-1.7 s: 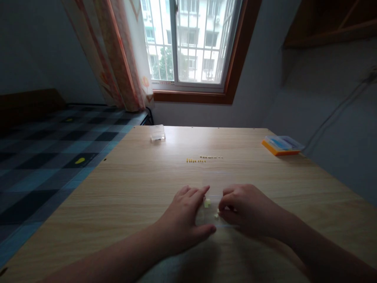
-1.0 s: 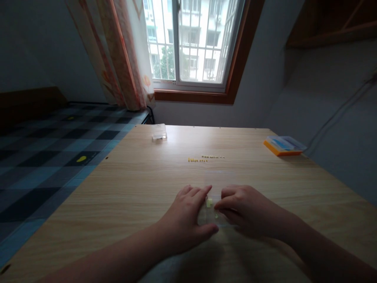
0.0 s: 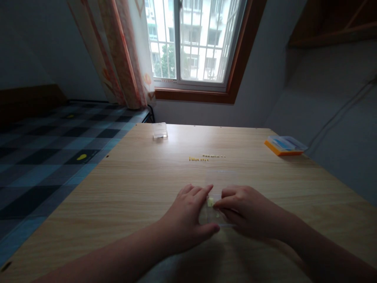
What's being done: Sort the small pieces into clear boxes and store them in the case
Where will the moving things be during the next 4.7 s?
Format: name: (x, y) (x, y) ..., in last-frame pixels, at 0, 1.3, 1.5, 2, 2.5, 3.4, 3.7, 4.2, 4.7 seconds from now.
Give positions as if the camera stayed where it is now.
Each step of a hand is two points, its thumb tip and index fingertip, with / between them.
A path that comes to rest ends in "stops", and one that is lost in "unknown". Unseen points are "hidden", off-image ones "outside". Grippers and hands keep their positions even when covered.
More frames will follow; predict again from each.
small pale yellow piece: (217, 215) (217, 215) (217, 215) (217, 215) (217, 216) (215, 207) (214, 205) hidden hidden
right hand: (225, 211)/(220, 218) (229, 210)/(217, 216) (228, 211)/(218, 216) (227, 210)/(216, 215) (234, 216)/(220, 223) (232, 212)/(218, 217) (230, 211)/(216, 214) (247, 162)/(241, 157) (232, 154)/(231, 154)

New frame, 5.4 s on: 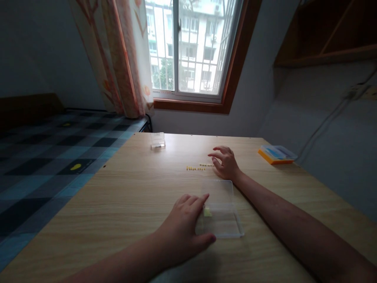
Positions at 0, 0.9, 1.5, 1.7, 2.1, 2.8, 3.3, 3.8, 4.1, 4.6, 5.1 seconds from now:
small pale yellow piece: hidden hidden hidden hidden hidden (222, 216) (221, 219) (219, 212) (214, 212) stops
right hand: (213, 158)/(209, 156) (206, 162)/(200, 162) (212, 154)/(209, 158) (212, 160)/(211, 159) (219, 156)/(218, 156) (226, 218)/(223, 220) (238, 224)/(224, 229) (226, 213)/(228, 222) (218, 211)/(223, 218) (222, 217)/(224, 223) (218, 212)/(219, 218)

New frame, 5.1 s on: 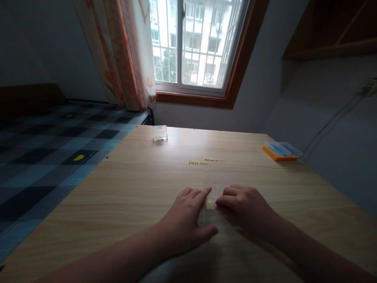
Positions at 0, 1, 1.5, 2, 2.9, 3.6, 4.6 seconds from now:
small pale yellow piece: hidden hidden hidden hidden (205, 159) (216, 153) (221, 210)
right hand: (220, 205)/(220, 211) (221, 208)/(220, 214) (221, 209)/(222, 216) (228, 200)/(220, 200) (207, 158)/(207, 158) (218, 153)/(216, 156) (235, 213)/(227, 218)

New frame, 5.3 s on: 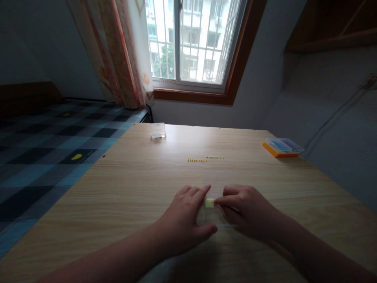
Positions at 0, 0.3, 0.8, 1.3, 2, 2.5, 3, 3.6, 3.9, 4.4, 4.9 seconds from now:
right hand: (224, 207)/(217, 211) (225, 209)/(220, 215) (223, 209)/(213, 211) (227, 215)/(216, 218) (225, 213)/(216, 218) (226, 215)/(217, 218) (224, 213)/(219, 219) (239, 185)/(230, 182) (232, 155)/(229, 151) (209, 156)/(208, 155) (208, 154)/(209, 154)

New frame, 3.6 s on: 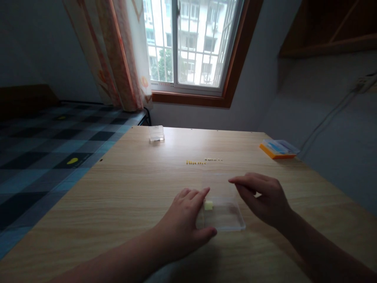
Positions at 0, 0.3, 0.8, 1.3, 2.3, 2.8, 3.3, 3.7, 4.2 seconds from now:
small pale yellow piece: hidden hidden (206, 159) (206, 158) (215, 209) (213, 207) (213, 208) hidden hidden
right hand: (238, 187)/(229, 184) (230, 157)/(227, 153) (208, 158)/(207, 158) (207, 156)/(207, 157) (224, 211)/(219, 216) (220, 209)/(217, 213) (224, 190)/(226, 197) (225, 159)/(223, 160) (209, 159)/(208, 158)

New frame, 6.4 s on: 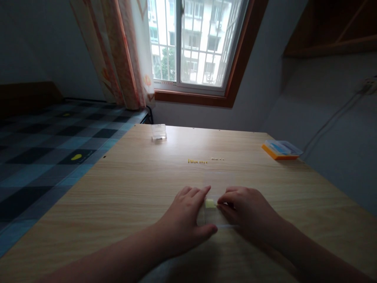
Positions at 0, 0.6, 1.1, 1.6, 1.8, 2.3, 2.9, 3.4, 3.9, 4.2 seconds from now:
small pale yellow piece: hidden hidden hidden hidden hidden (212, 159) (212, 159) (211, 158) (224, 206) (222, 206)
right hand: (224, 205)/(220, 212) (223, 205)/(222, 214) (222, 208)/(219, 213) (222, 206)/(217, 211) (222, 207)/(218, 212) (233, 181)/(230, 183) (217, 156)/(216, 156) (212, 157)/(211, 158) (229, 206)/(225, 210) (228, 207)/(223, 211)

